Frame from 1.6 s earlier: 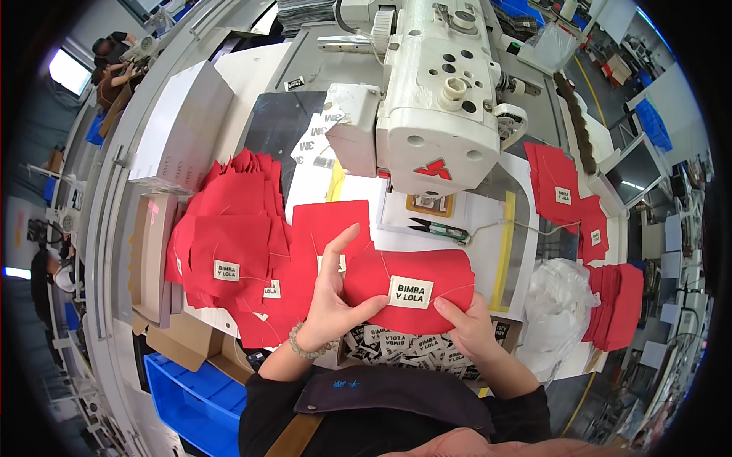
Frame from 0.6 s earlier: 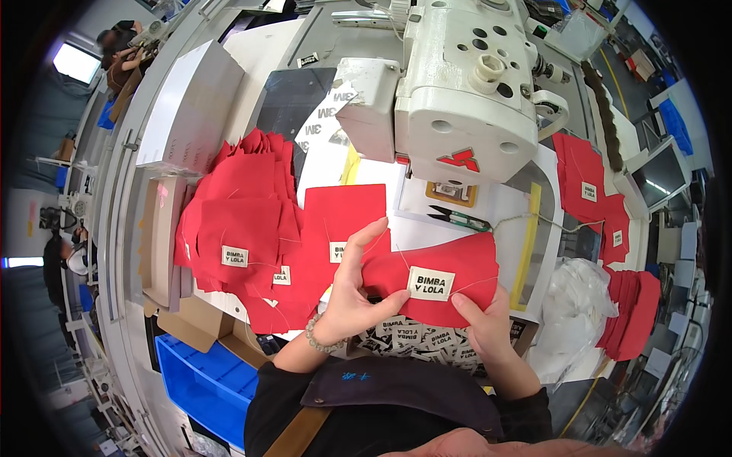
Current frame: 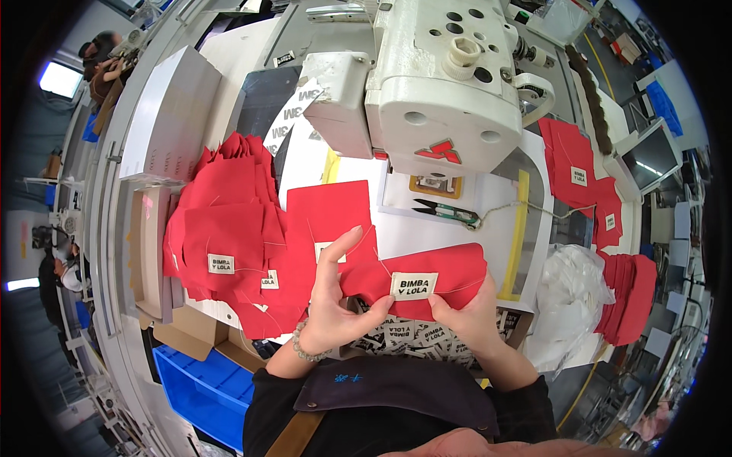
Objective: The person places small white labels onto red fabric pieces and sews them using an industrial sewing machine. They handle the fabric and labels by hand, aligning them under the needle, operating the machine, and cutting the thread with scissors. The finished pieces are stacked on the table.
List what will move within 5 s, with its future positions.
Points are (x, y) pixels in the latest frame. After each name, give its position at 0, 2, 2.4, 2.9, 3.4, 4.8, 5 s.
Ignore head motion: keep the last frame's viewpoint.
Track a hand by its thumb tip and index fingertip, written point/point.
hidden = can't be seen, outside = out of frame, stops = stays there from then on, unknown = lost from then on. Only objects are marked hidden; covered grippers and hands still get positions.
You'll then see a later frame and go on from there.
red fabric piece with sewn label: (414, 282) (418, 269) (422, 264) (423, 265) (371, 310) (272, 258) (208, 233)
red fabric piece with sewn label: (327, 226) (327, 226) (327, 226) (327, 226) (327, 226) (275, 227) (233, 267)
left hand: (389, 302)/(357, 230) (390, 288)/(366, 226) (392, 281)/(368, 220) (388, 276)/(372, 223) (320, 329)/(300, 277) (248, 248)/(237, 228) (178, 213)/(167, 196)
right hand: (429, 298)/(444, 260) (422, 296)/(459, 243) (424, 300)/(465, 237) (438, 287)/(462, 237) (412, 326)/(381, 318) (449, 312)/(444, 288) (452, 303)/(443, 288)

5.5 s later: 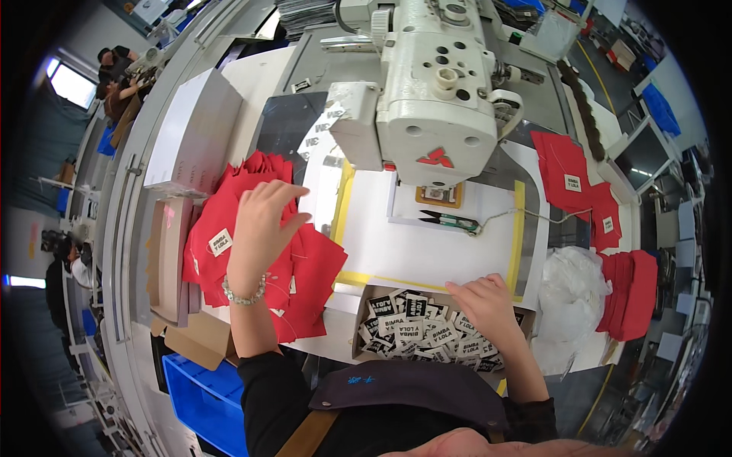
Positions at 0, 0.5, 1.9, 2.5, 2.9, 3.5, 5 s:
cardboard box of labels: (435, 329) (433, 331) (429, 307) stops
left hand: (302, 217)/(301, 195) (406, 300)/(411, 286) (396, 261)/(402, 245) (435, 279)/(446, 270) (435, 287)/(446, 281) (434, 292)/(447, 286) (424, 292)/(442, 288)
right hand: (458, 298)/(452, 286) (466, 305)/(463, 291) (562, 271)/(567, 260) (631, 307)/(633, 303) (572, 319)/(577, 309) (564, 320)/(570, 315) (570, 329)/(574, 329)

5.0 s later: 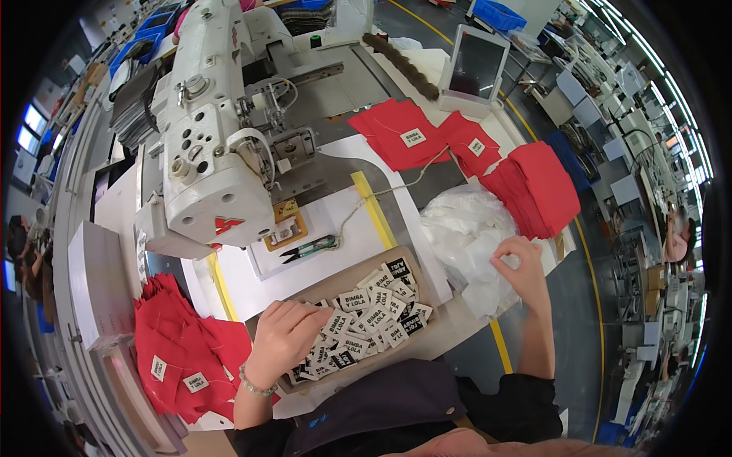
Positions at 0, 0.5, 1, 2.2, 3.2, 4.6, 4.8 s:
green and black thread snips: (311, 247) (319, 246) (353, 235) (359, 222) stops
small translucent white backing patch: (508, 262) (351, 219) (349, 210) (307, 253) (302, 246) stops
left hand: (316, 323)/(326, 312) (317, 270)/(321, 257) (346, 245)/(351, 235) (305, 293)/(305, 266) (295, 286)/(291, 249) (298, 292)/(293, 247) (297, 292)/(292, 247)
right hand: (492, 264)/(497, 262) (363, 234)/(367, 232) (362, 209)/(366, 206) (330, 250)/(322, 247) (336, 264)/(315, 239) stops

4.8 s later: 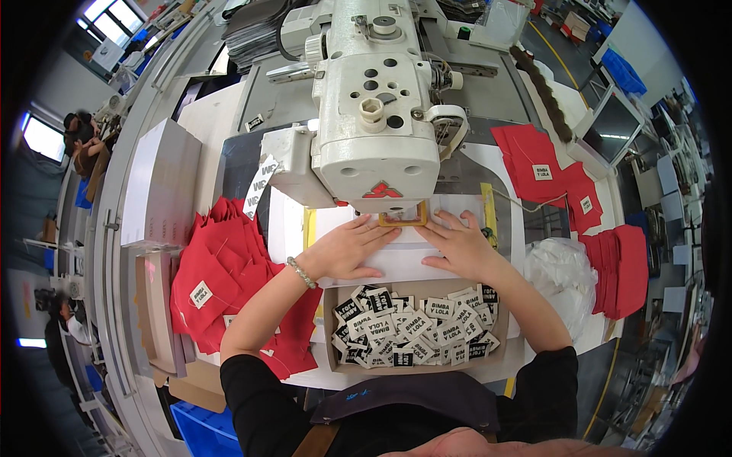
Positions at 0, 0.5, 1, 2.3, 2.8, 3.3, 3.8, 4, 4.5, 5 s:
plain red fabric piece: (629, 270) (629, 270) (629, 270) (629, 270) (632, 269) (637, 259) (513, 203) (487, 206) (478, 211) (470, 224)
left hand: (383, 274)/(396, 228) (391, 264)/(403, 229) (413, 253)/(421, 212) (397, 449)/(401, 397) (442, 382)/(447, 331) (445, 335)/(450, 306) (436, 266)/(446, 253) (433, 254)/(449, 227) (456, 236)/(462, 226) (418, 265)/(423, 260)
right hand: (425, 262)/(422, 226) (426, 261)/(422, 226) (423, 260)/(419, 227) (612, 315)/(619, 306) (615, 311)/(618, 309) (631, 297)/(634, 294) (493, 222)/(498, 223) (468, 234)/(473, 233) (491, 248)/(498, 236) (506, 259)/(500, 247)

